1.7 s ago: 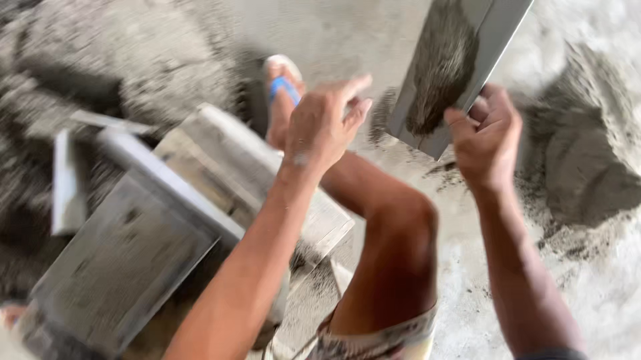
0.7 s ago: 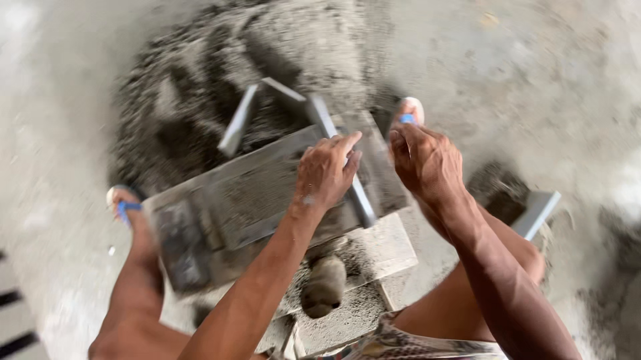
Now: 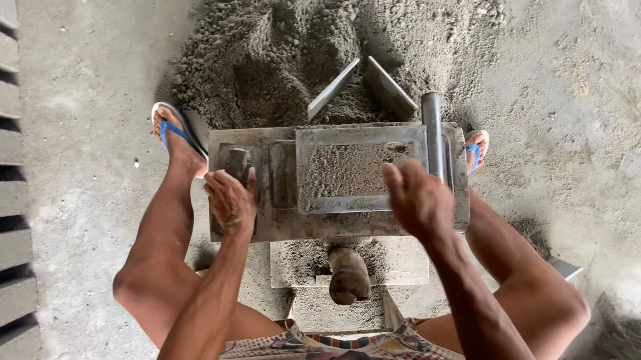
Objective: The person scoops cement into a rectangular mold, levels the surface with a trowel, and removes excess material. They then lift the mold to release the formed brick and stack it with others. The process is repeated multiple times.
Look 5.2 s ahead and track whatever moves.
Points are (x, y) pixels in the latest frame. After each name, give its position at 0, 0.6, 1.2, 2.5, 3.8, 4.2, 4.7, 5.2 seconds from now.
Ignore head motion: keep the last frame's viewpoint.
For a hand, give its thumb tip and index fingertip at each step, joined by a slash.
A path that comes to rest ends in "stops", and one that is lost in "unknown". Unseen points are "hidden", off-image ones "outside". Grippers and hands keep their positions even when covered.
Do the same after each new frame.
rectangular metal brick mold with handles: (361, 170) (361, 170) (361, 170) (361, 170) (361, 170) (361, 170) (358, 176) (361, 223)
metal press lid: (236, 180) (366, 168) (367, 169) (353, 184) (360, 175) (363, 168) (363, 168) (364, 227)
steel pipe: (434, 150) (432, 167) (431, 165) (384, 219) (381, 207) (436, 212) (455, 171) (450, 177)
left hand: (253, 177)/(224, 182) (380, 190)/(367, 158) (384, 192)/(377, 159) (346, 210)/(332, 152) (347, 207)/(330, 151) (335, 165)/(308, 133) (276, 142)/(272, 144) (277, 195)/(272, 203)
right hand: (398, 177)/(402, 193) (453, 182)/(445, 190) (449, 189)/(447, 186) (364, 177)/(368, 207) (372, 189)/(367, 210) (437, 188)/(417, 210) (452, 177)/(464, 164) (424, 167)/(422, 167)

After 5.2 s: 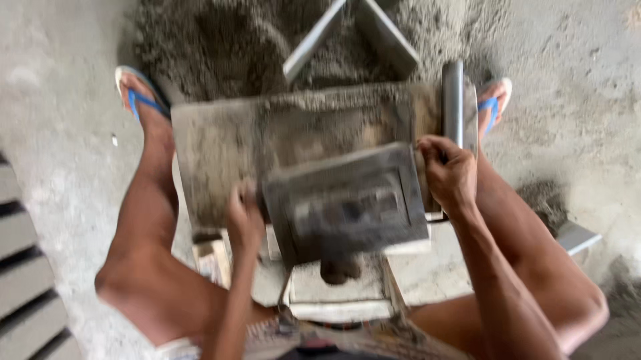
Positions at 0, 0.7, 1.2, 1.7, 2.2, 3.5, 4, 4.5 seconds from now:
rectangular metal brick mold with handles: (346, 205) (337, 202) (357, 271) (351, 235) (339, 230) stops
metal press lid: (348, 210) (337, 210) (358, 284) (348, 307) (356, 288) (211, 152) (210, 176) (210, 176)
left hand: (247, 179)/(247, 184) (283, 123)/(287, 126) (273, 245)/(278, 246) (288, 222)/(289, 225) (367, 321)/(360, 279) (234, 157)/(201, 153) (273, 239)/(296, 245) (265, 243)/(287, 240)
right hand: (421, 136)/(419, 136) (444, 227)/(432, 224) (454, 237)/(437, 246) (420, 221)/(418, 221) (413, 327)/(413, 296) (252, 154)/(229, 116) (430, 238)/(413, 235) (405, 233)/(387, 236)

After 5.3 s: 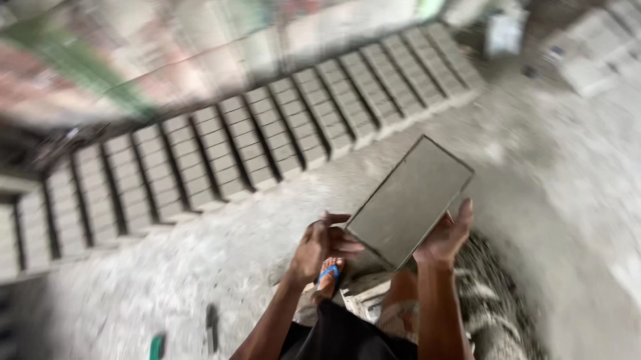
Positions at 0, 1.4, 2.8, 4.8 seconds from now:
molded cement brick: (411, 202) outside (21, 178) (30, 175)
black rectangular base plate: hidden hidden (26, 192) outside
left hand: (327, 218)/(352, 227) outside (3, 179)/(20, 177) outside
right hand: (475, 206)/(427, 183) outside (25, 163)/(32, 169) outside

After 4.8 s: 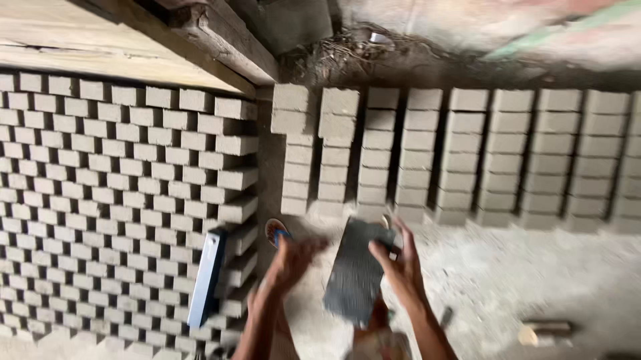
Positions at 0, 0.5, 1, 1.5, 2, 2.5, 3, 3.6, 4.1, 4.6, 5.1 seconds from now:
black rectangular base plate: (359, 270) outside outside outside outside outside outside outside stops
left hand: (319, 241)/(329, 242) outside/(451, 354) outside outside outside outside outside outside outside outside outside
right hand: (374, 243)/(388, 221) outside outside outside outside outside outside outside outside outside outside

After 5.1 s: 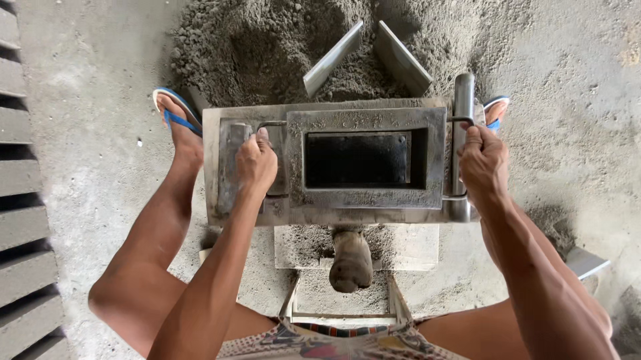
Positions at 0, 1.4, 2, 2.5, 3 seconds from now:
metal scraper plate: (334, 58) (289, 39) (309, 60) (312, 39) (321, 12)
metal scraper plate: (403, 58) (439, 31) (390, 50) (390, 38) (446, 11)
clump of damp cement mix: hidden (358, 74) (350, 82) (351, 66) (374, 55)
left hand: (262, 139)/(274, 156) (281, 53)/(276, 61) (304, 82)/(302, 91) (309, 65)/(307, 64) (315, 69)/(317, 62)
right hand: (474, 135)/(456, 138) (450, 36)/(448, 38) (397, 52)/(399, 74) (394, 51)/(389, 67) (445, 31)/(427, 50)

